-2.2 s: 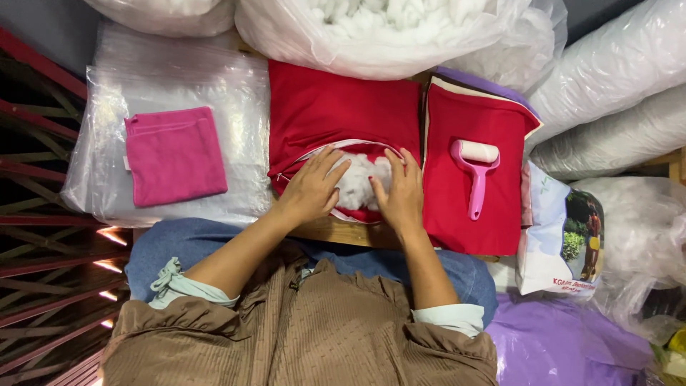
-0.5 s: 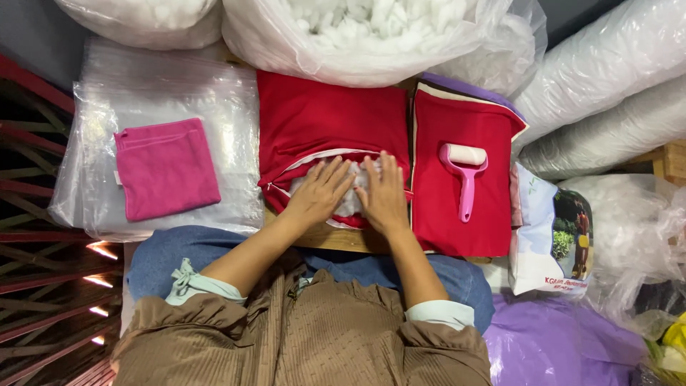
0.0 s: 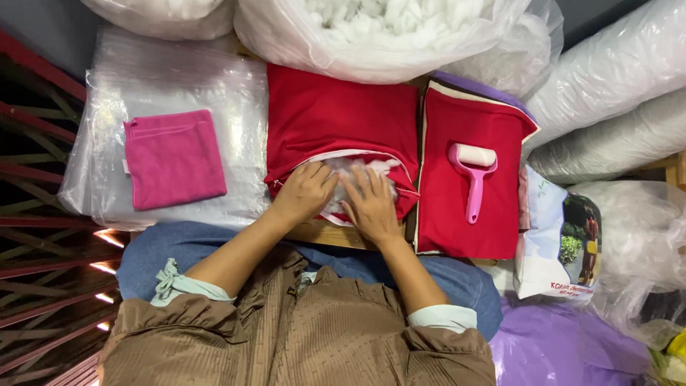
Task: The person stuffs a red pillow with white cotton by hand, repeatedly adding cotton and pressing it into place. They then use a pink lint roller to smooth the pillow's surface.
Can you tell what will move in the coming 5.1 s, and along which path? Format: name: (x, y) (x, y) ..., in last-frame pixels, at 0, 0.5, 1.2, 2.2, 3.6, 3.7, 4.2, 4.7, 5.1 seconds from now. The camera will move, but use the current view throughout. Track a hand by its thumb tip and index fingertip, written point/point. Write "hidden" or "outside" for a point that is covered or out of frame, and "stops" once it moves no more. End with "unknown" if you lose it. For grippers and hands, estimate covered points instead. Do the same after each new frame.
handful of white cotton: hidden hidden hidden hidden hidden hidden hidden (374, 162) (364, 182)
left hand: (330, 183)/(334, 177) (314, 199)/(317, 177) (339, 203)/(350, 174) (336, 191)/(343, 161) (380, 135)/(379, 111) (397, 90)/(400, 64) outside (352, 175)/(362, 162) (350, 193)/(358, 176)
right hand: (346, 195)/(344, 173) (324, 210)/(329, 173) (359, 188)/(373, 163) (355, 194)/(361, 163) (404, 134)/(415, 105) (419, 94)/(435, 59) outside (387, 189)/(374, 177) (372, 197)/(369, 186)

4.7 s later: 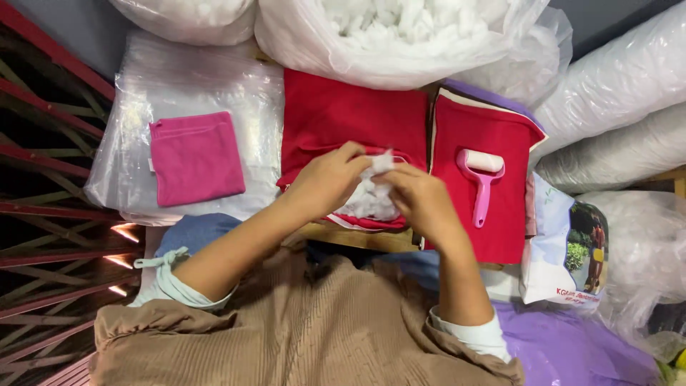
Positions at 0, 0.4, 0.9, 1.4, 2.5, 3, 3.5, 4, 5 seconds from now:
handful of white cotton: (381, 165) (370, 185) (370, 188) hidden hidden hidden hidden hidden hidden
handful of white cotton: hidden hidden hidden hidden (437, 89) (366, 183) (368, 190) (378, 190) hidden
left hand: (358, 178)/(368, 165) (355, 195)/(364, 178) (358, 215)/(366, 191) (408, 103)/(409, 84) (404, 96)/(447, 48) (351, 206)/(364, 178) (345, 199)/(352, 191) (351, 211)/(362, 184) (351, 211)/(365, 186)
right hand: (393, 193)/(380, 180) (377, 200)/(374, 189) (380, 197)/(380, 184) (434, 103)/(438, 86) (437, 102)/(433, 78) (370, 202)/(365, 179) (384, 198)/(381, 189) (396, 196)/(401, 172) (399, 199)/(397, 189)

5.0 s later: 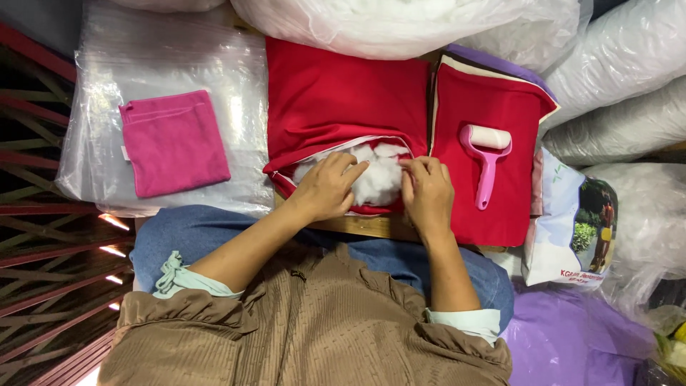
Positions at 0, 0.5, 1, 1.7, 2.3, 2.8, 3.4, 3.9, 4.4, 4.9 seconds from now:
red zippered pillow cover: (346, 121) (340, 124) (345, 127) (345, 122) (346, 123) (356, 122) (350, 120) (357, 136) (359, 127) (348, 154)
left hand: (350, 190)/(365, 163) (364, 189)/(362, 168) (338, 170)/(341, 165) (354, 209)/(360, 179) (291, 172)/(284, 156) (275, 125)/(280, 112) (283, 135)/(278, 132) (273, 117)/(274, 115) (294, 135)/(293, 121) (305, 150)/(302, 134)
right hand: (401, 176)/(399, 166) (392, 185)/(395, 173) (372, 184)/(372, 155) (387, 196)/(389, 184) (412, 178)/(417, 170) (472, 153)/(478, 148) (443, 158)/(448, 138) (482, 155)/(490, 134) (476, 167)/(471, 139) (438, 165)/(453, 143)

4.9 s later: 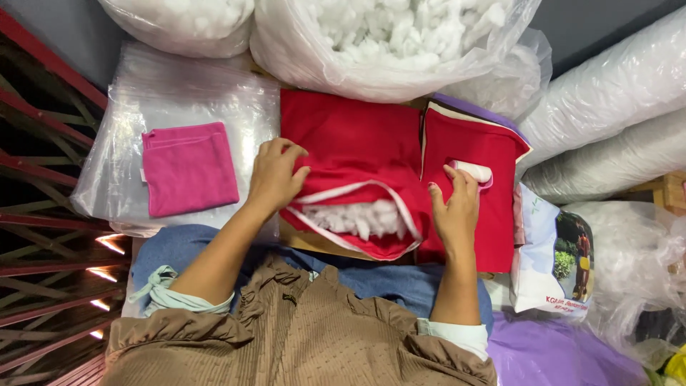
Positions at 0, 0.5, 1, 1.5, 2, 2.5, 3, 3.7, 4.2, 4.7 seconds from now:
red zippered pillow cover: (350, 169) (349, 172) (346, 163) (349, 164) (348, 167) (349, 162) (346, 161) (342, 156) (343, 154) (346, 159)
left hand: (308, 175)/(306, 161) (378, 262)/(380, 236) (317, 200)/(334, 171) (327, 192)/(334, 186) (324, 169)/(329, 167) (322, 157)/(329, 153) (348, 191)/(350, 171) (353, 196)/(355, 169) (334, 204)/(341, 170) (346, 226)/(354, 200)
right hand: (428, 190)/(440, 171) (389, 261)/(384, 213) (381, 207)/(380, 165) (421, 208)/(417, 203) (394, 215)/(399, 204) (415, 181)/(417, 174) (371, 195)/(372, 179) (358, 193)/(364, 172) (355, 195)/(368, 168) (354, 221)/(354, 199)

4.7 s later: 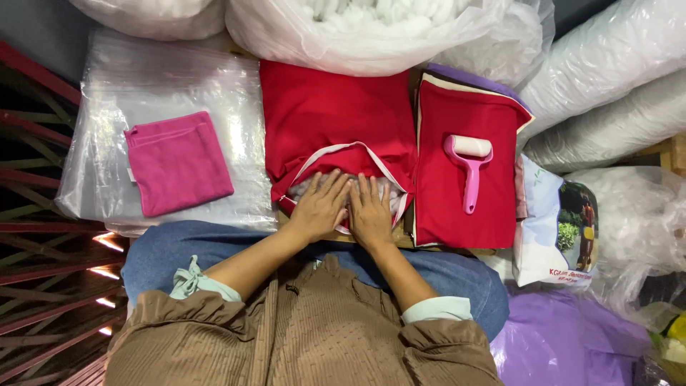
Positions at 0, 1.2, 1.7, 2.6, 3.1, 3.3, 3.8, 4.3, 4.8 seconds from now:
left hand: (343, 210)/(349, 183) (331, 182)/(330, 151) (337, 199)/(344, 159) (341, 207)/(345, 179) (374, 35)/outside outside (334, 28)/(335, 16) (362, 35)/(374, 20) (378, 7)/outside
right hand: (350, 204)/(350, 182) (348, 174)/(356, 149) (349, 189)/(354, 159) (352, 194)/(358, 167) (381, 78)/(384, 54) outside (369, 42)/(365, 29) (423, 43)/(419, 14) (394, 25)/outside

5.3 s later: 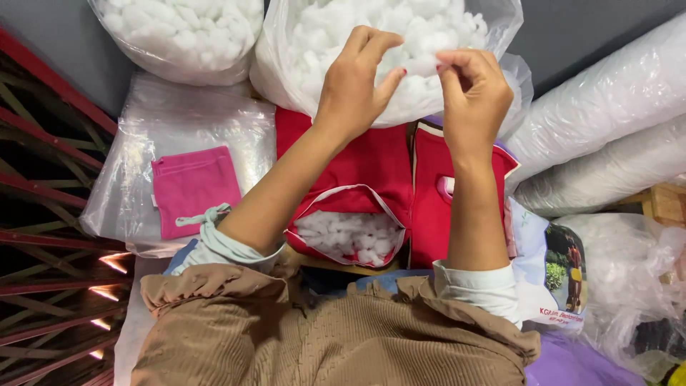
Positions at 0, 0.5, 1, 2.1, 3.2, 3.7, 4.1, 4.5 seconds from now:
red zippered pillow cover: (348, 184) (348, 184) (348, 184) (350, 170) (339, 179) (340, 177) (342, 175) (343, 171)
handful of white cotton: (420, 62) (359, 221) (363, 224) hidden hidden hidden hidden hidden
left hand: (398, 77)/(399, 47) (348, 223)/(352, 218) (349, 232)/(352, 220) (292, 210)/(290, 199) (324, 189)/(320, 178) (345, 228)/(344, 221) (327, 212)/(324, 185) (322, 183)/(321, 178)
right hand: (443, 71)/(439, 61) (369, 227)/(369, 219) (373, 234)/(369, 215) (424, 209)/(429, 206) (395, 197)/(400, 181) (377, 219)/(378, 209) (381, 216)/(385, 179) (392, 188)/(394, 186)

